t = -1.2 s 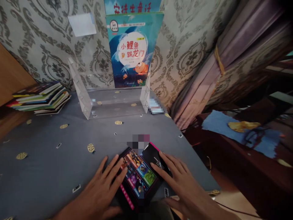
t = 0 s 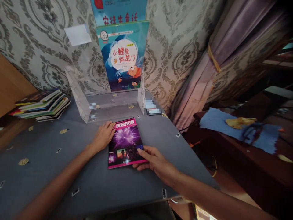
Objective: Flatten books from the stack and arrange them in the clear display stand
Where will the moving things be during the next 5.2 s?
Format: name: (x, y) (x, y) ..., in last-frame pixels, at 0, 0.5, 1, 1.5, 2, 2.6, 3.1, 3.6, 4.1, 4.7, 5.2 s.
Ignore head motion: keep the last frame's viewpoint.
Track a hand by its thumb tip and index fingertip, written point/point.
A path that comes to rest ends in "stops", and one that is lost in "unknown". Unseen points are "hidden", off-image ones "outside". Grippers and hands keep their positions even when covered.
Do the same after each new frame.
left hand: (114, 129)/(116, 125) (114, 129)/(115, 124) (113, 129)/(115, 125) (113, 130)/(114, 124) (113, 129)/(114, 125) (125, 126)/(131, 121) (128, 127)/(137, 124) (129, 127)/(138, 124) (131, 128)/(137, 125) (137, 133)/(140, 129) (137, 135)/(140, 130)
right hand: (135, 147)/(135, 155) (139, 147)/(146, 154) (116, 136)/(112, 130) (117, 133)/(114, 126) (134, 125)/(128, 122) (136, 120)/(129, 118) (137, 121)/(130, 118) (137, 122)/(129, 119) (140, 124)/(129, 120) (144, 127)/(130, 122) (142, 128)/(130, 123)

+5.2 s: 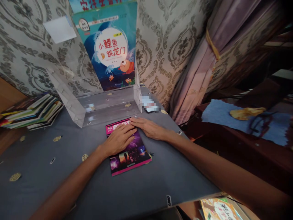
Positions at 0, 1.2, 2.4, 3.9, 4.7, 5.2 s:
left hand: (135, 137)/(138, 131) (136, 141)/(139, 132) (138, 147)/(140, 138) (146, 178)/(150, 162) (136, 201)/(143, 176) (114, 206)/(126, 181)
right hand: (140, 128)/(127, 124) (138, 126)/(127, 122) (144, 133)/(132, 129) (157, 152)/(140, 147) (167, 170)/(144, 163) (164, 169)/(144, 162)

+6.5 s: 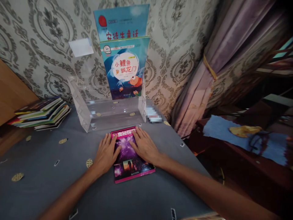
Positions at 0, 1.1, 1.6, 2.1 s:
purple and black book with pink title band: (131, 154) (132, 153) (129, 150) (130, 145)
left hand: (119, 146)/(116, 136) (117, 138)/(117, 136) (114, 135)/(114, 133) (112, 121)/(118, 123)
right hand: (130, 141)/(131, 131) (134, 143)/(133, 132) (138, 138)/(136, 127) (143, 127)/(137, 124)

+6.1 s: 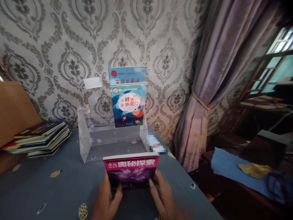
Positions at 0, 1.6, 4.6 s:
purple and black book with pink title band: (131, 174) (129, 124) (142, 102)
left hand: (118, 183)/(110, 165) (119, 122)/(115, 114) (118, 114)/(118, 104)

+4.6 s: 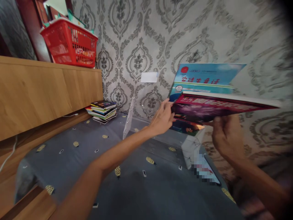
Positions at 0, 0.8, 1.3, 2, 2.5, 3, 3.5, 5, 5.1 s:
purple and black book with pink title band: (212, 109) (201, 114) (200, 114) (204, 114) (202, 121) (189, 115) (185, 120) (178, 126) (179, 126)
left hand: (170, 114)/(174, 103) (170, 118)/(175, 111) (169, 120)/(176, 115) (173, 119)/(179, 116) (176, 123)/(178, 123) (162, 120)/(167, 115) (162, 123)/(167, 118) (162, 127)/(159, 123) (162, 127)/(159, 124)

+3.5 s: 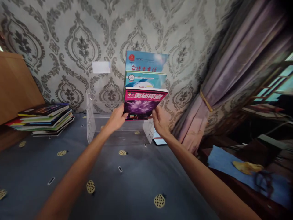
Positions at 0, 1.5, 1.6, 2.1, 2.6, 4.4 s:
purple and black book with pink title band: (142, 105) (138, 112) (139, 112) (141, 113) stops
left hand: (125, 113)/(129, 107) (126, 117)/(123, 114) (126, 117)/(124, 115) (127, 118)/(125, 117) (126, 118)/(126, 115) (128, 114)/(128, 113)
right hand: (152, 110)/(148, 109) (151, 116)/(152, 108) (152, 116)/(153, 108) (153, 114)/(155, 108) (151, 115)/(154, 108) (160, 108)/(155, 108)

